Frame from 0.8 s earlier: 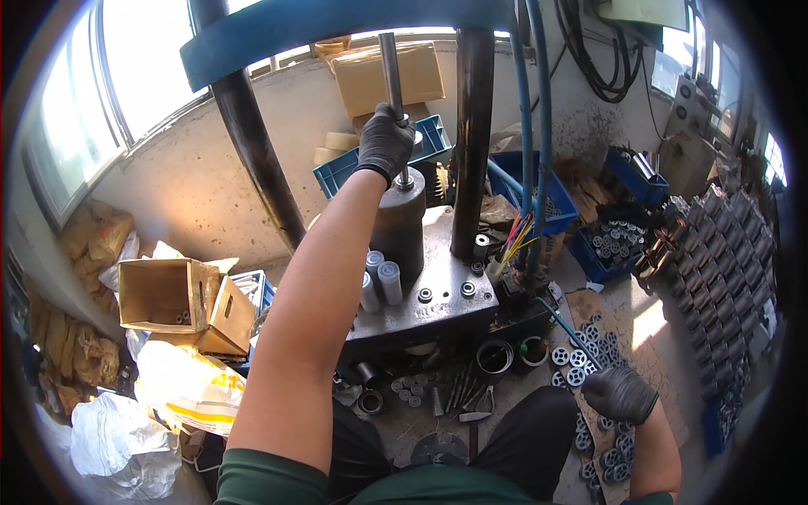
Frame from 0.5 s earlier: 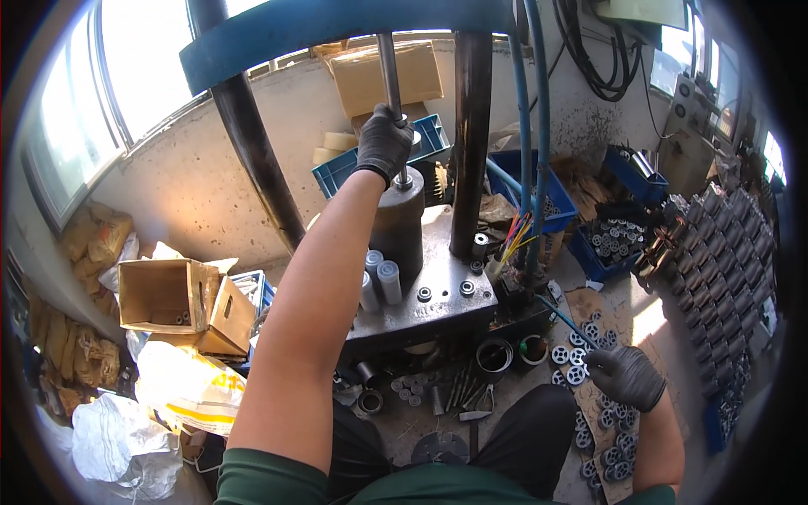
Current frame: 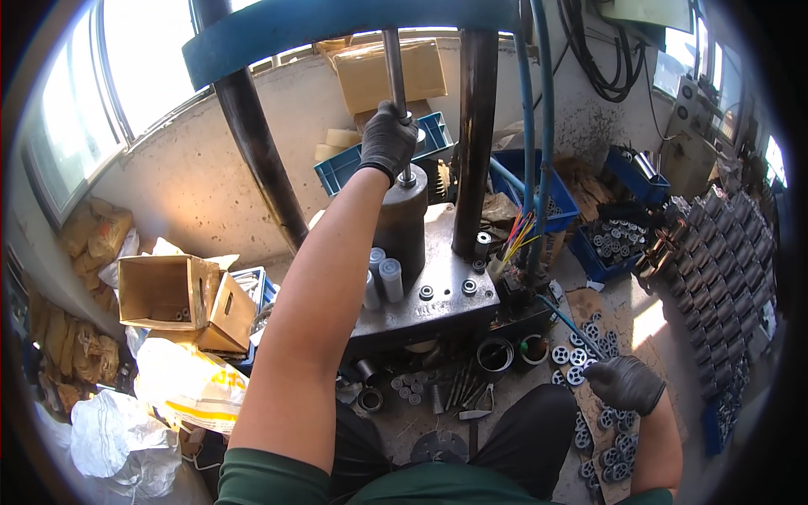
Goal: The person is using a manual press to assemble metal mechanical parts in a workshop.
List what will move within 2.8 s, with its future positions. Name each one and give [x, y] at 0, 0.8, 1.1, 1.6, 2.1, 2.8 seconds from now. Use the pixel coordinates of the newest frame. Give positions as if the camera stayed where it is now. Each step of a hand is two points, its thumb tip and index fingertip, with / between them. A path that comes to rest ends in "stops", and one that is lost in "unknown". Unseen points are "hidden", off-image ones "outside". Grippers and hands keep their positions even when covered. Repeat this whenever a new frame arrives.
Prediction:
steel shaft assembly with sleeve tube: [400, 111] [403, 111] [403, 111] [401, 113] [431, 220] [461, 321]
blue press control lever: [574, 330] [576, 331] [574, 324] [585, 263] [592, 261] [583, 318]
left hand: [413, 118]/[402, 117] [415, 118]/[402, 116] [415, 118]/[403, 116] [425, 118]/[407, 119] [459, 227]/[457, 210] [465, 302]/[473, 319]
right hand: [596, 381]/[592, 373] [598, 382]/[593, 374] [601, 367]/[597, 357] [611, 183]/[612, 181] [609, 190]/[610, 190] [628, 320]/[641, 299]

